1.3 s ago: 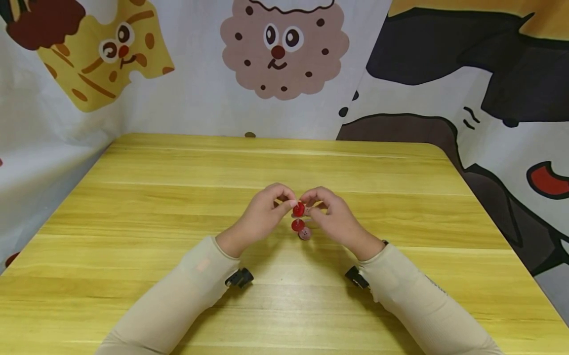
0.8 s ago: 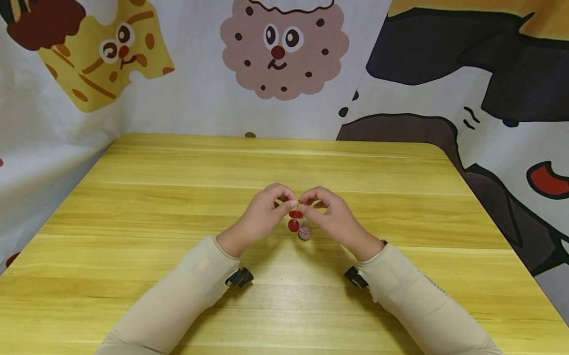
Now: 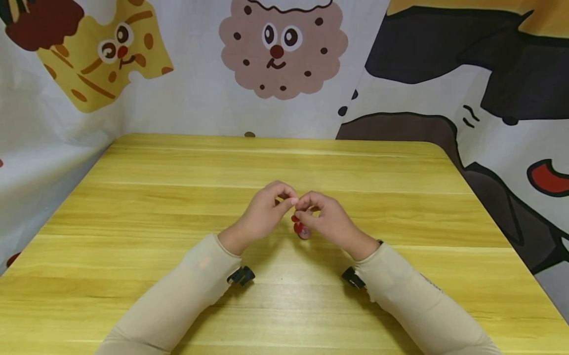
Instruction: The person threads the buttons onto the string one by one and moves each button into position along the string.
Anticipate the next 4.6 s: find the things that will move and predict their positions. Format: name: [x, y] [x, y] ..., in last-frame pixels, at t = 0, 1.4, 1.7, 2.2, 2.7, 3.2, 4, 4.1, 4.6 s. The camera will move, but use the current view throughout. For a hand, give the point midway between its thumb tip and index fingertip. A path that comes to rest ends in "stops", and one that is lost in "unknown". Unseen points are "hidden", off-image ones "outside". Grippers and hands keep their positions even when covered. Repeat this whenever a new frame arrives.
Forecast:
string with red and pink buttons: [300, 226] [309, 226] [311, 225] [316, 224] [319, 223] stops
left hand: [298, 201] [302, 199] [299, 195] [300, 191] [306, 194] [309, 200] [314, 206] stops
right hand: [298, 214] [308, 207] [311, 204] [318, 203] [321, 203] [322, 204] [326, 201] stops

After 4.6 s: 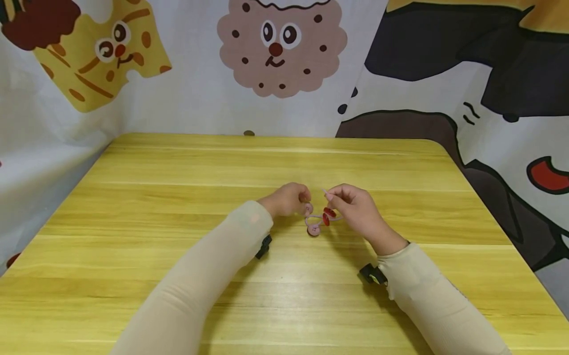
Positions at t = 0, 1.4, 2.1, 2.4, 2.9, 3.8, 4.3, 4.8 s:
pale pink button: [309, 208] [308, 208] [308, 203] [304, 200] [299, 197] [293, 198] [296, 200] [298, 202]
left hand: [312, 207] [311, 210] [315, 206] [309, 203] [303, 199] [300, 201] [301, 204] [304, 205]
right hand: [328, 197] [328, 198] [325, 198] [324, 199] [322, 199] [316, 205] [313, 207] [311, 208]

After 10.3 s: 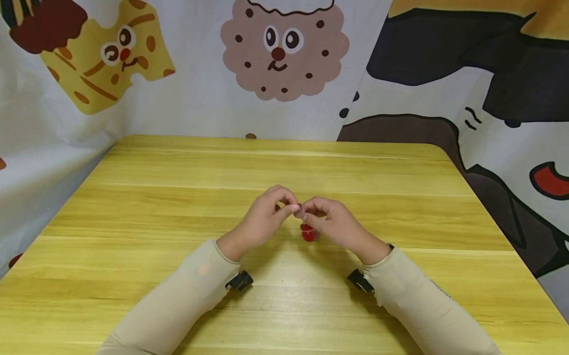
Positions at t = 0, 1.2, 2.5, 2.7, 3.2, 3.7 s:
pale pink button: [300, 212] [296, 221] [298, 227] [299, 228] [301, 233] [300, 233]
left hand: [299, 208] [300, 206] [298, 197] [297, 196] [293, 194] [290, 194]

